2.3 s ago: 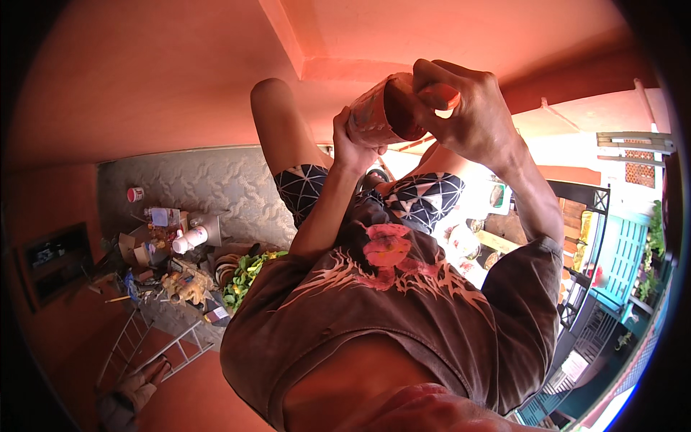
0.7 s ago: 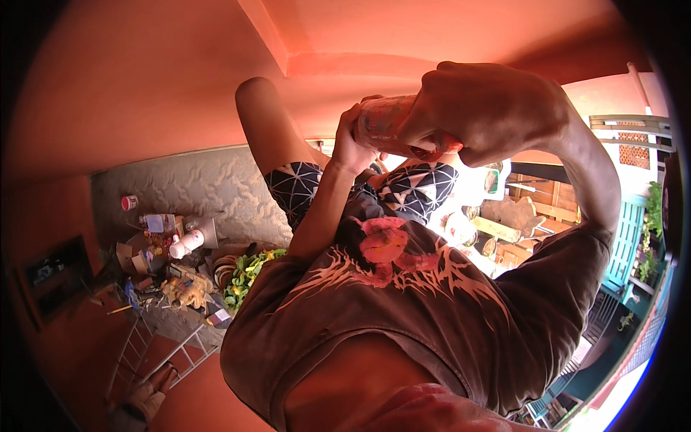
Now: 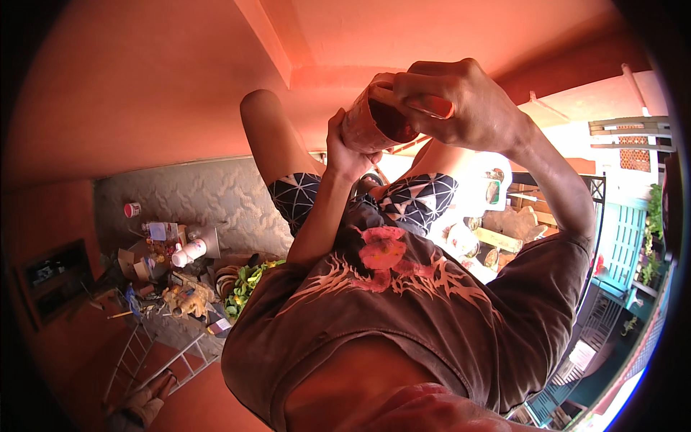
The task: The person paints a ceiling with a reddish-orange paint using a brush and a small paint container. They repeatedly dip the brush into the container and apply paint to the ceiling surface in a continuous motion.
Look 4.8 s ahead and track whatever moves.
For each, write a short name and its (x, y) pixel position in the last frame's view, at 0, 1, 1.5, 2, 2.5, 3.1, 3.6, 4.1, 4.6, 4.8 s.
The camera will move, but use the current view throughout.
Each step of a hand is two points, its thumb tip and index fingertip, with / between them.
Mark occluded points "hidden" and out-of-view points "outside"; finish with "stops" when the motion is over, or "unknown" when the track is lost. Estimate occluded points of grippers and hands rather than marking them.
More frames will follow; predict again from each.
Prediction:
small cylindrical paint container: (376, 119) (371, 102) (346, 94) (332, 100) (304, 87) (285, 86) (289, 84) (304, 72) (318, 73) (327, 69)
paintbrush with orange-tipped wooden handle: (408, 100) (449, 73) (410, 73) (399, 79) outside hidden hidden hidden hidden hidden
left hand: (336, 108)/(375, 105) (325, 101)/(366, 96) (305, 94)/(351, 86) (295, 98)/(339, 93) (261, 97)/(302, 79) (250, 100)/(280, 80) (259, 91)/(289, 78) (275, 78)/(314, 68) (290, 75)/(331, 68) (295, 71)/(336, 65)
right hand: (409, 109)/(403, 98) (455, 72)/(454, 68) (451, 64)/(449, 65) (421, 66)/(419, 71) outside unknown

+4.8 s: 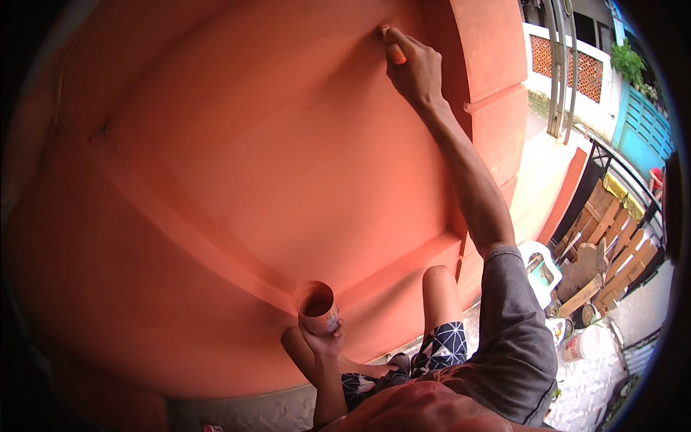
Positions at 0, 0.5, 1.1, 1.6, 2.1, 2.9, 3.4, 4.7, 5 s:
small cylindrical paint container: (317, 307) (315, 308) (315, 311) (311, 315) (312, 317) (311, 323) (307, 321) (302, 333) (302, 331)
paintbrush with orange-tipped wooden handle: (392, 44) (407, 35) (315, 57) (380, 10) outside (330, 19) (231, 79) (289, 84) (311, 68)
left hand: (299, 316)/(322, 301) (299, 317)/(324, 300) (299, 320)/(325, 304) (295, 326)/(319, 309) (298, 326)/(321, 309) (295, 332)/(318, 314) (289, 332)/(313, 315) (280, 337)/(303, 323) (283, 334)/(301, 324)
right hand: (386, 48)/(385, 43) (396, 27)/(400, 26) (311, 61)/(310, 61) (371, 13)/(375, 10) outside (316, 14)/(325, 17) (241, 77)/(228, 70) (279, 80)/(283, 79) (305, 68)/(306, 70)

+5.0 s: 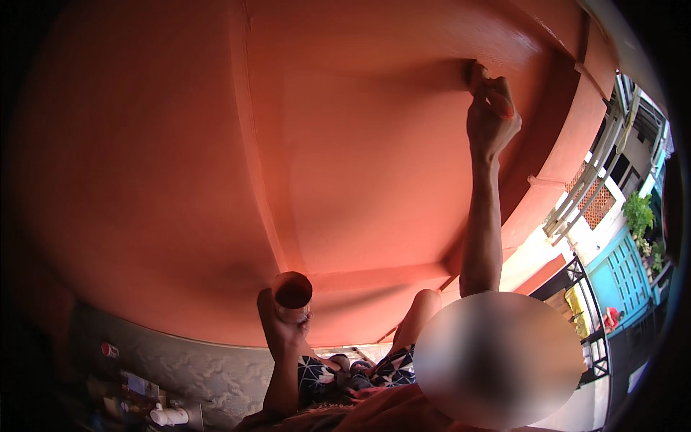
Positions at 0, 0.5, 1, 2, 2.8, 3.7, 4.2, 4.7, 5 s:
small cylindrical paint container: (292, 297) (286, 298) (288, 298) (284, 301) (276, 297) (268, 295) (267, 294) (274, 296) (272, 299)
paintbrush with orange-tipped wooden handle: (487, 86) (349, 62) (328, 38) (488, 80) (510, 120) (549, 148) (500, 118) (407, 111) (370, 93)
left hand: (270, 292)/(294, 290) (262, 295)/(285, 292) (269, 292)/(287, 290) (263, 303)/(289, 294) (261, 300)/(284, 290) (257, 301)/(282, 291) (257, 298)/(279, 289) (262, 303)/(285, 291) (258, 304)/(281, 294)
right hand: (483, 82)/(481, 84) (336, 56)/(335, 60) (322, 37)/(328, 35) (476, 64)/(474, 69) (509, 114)/(509, 114) (544, 136)/(546, 138) (497, 115)/(500, 116) (405, 113)/(404, 103) (364, 92)/(366, 88)

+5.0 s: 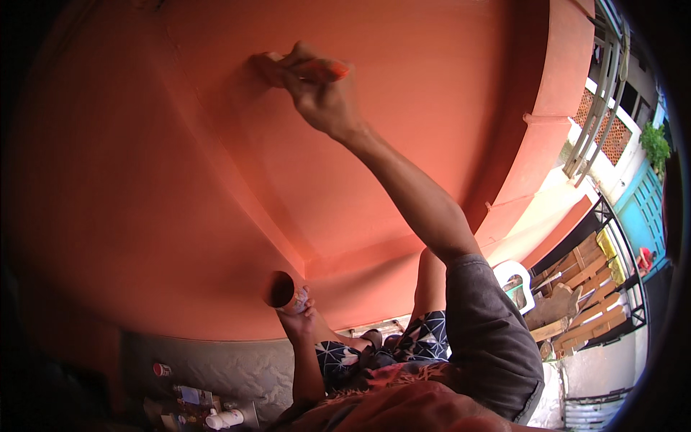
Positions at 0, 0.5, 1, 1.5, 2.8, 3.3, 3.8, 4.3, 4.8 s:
small cylindrical paint container: (285, 292) (289, 291) (287, 296) (287, 295) (283, 298) (285, 288) (278, 292) (285, 279) (290, 272)
paintbrush with orange-tipped wooden handle: (297, 70) (368, 75) (347, 76) (234, 119) (445, 83) (334, 106) (520, 88) (491, 81) (448, 78)
left hand: (273, 299)/(293, 285) (277, 297)/(296, 283) (276, 303)/(292, 286) (278, 298)/(294, 287) (275, 305)/(290, 287) (274, 293)/(294, 280) (272, 301)/(293, 283) (275, 289)/(299, 273) (282, 280)/(308, 267)
right hand: (292, 72)/(291, 67) (369, 79)/(363, 71) (336, 72)/(337, 76) (229, 119)/(223, 121) (442, 75)/(446, 77) (348, 105)/(346, 98) (508, 82)/(511, 80) (486, 76)/(489, 76) (446, 80)/(450, 78)

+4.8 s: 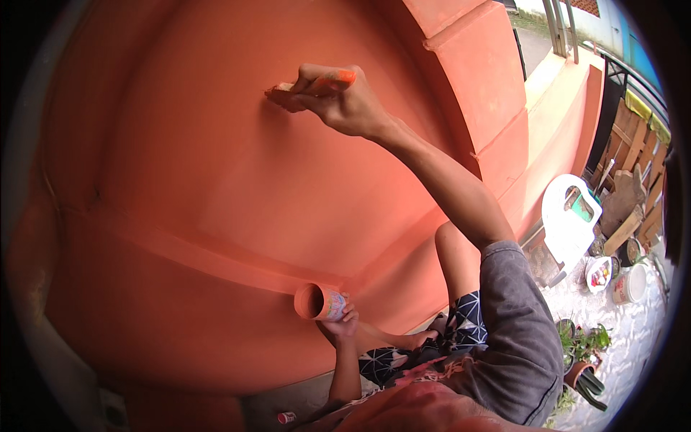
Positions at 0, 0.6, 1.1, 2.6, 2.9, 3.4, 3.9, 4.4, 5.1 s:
small cylindrical paint container: (320, 301) (322, 312) (330, 310) (338, 320) (331, 324) (332, 321) (332, 322) (328, 331) (324, 313)
paintbrush with orange-tipped wooden handle: (308, 87) (316, 78) (350, 37) (271, 152) (208, 239) (212, 225) (212, 225) (394, 42) (380, 48)
left hand: (315, 310)/(333, 291) (317, 320)/(336, 299) (323, 316)/(340, 296) (330, 327)/(339, 312) (328, 328)/(336, 315) (329, 327)/(336, 315) (331, 328)/(338, 315) (325, 336)/(335, 318) (319, 318)/(336, 298)
right hand: (309, 89)/(307, 86) (320, 75)/(316, 73) (352, 41)/(343, 29) (273, 147)/(266, 150) (211, 236)/(204, 240) (212, 224)/(214, 227) (211, 229)/(213, 229) (389, 42)/(389, 41) (366, 43)/(369, 44)

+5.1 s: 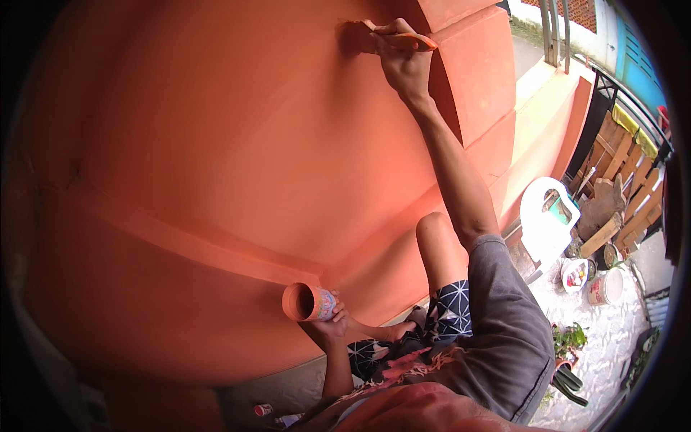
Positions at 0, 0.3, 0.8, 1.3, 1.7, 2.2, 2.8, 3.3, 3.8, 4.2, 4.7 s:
small cylindrical paint container: (309, 302) (308, 305) (323, 304) (331, 295) (346, 297) (361, 300) (361, 309) (360, 309) (360, 300) (370, 292) (369, 288)
paintbrush with orange-tipped wooden handle: (387, 40) (361, 54) (376, 43) (267, 231) (324, 267) (335, 291) (333, 310) (341, 315) (336, 293) (348, 288) (342, 281)
left hand: (304, 307)/(320, 288) (302, 312)/(318, 293) (316, 312)/(334, 292) (317, 312)/(333, 290) (326, 311)/(339, 292) (335, 312)/(344, 289) (335, 315)/(344, 293) (332, 314)/(345, 292) (327, 315)/(349, 285) (345, 303)/(356, 286) (342, 301)/(358, 286)
right hand: (373, 34)/(376, 35) (363, 60)/(353, 46) (369, 45)/(363, 38) (262, 235)/(265, 229) (319, 265)/(322, 257) (332, 303)/(333, 297) (333, 315)/(332, 310) (343, 320)/(339, 320) (327, 299)/(335, 293) (346, 293)/(340, 285) (344, 288)/(339, 284)

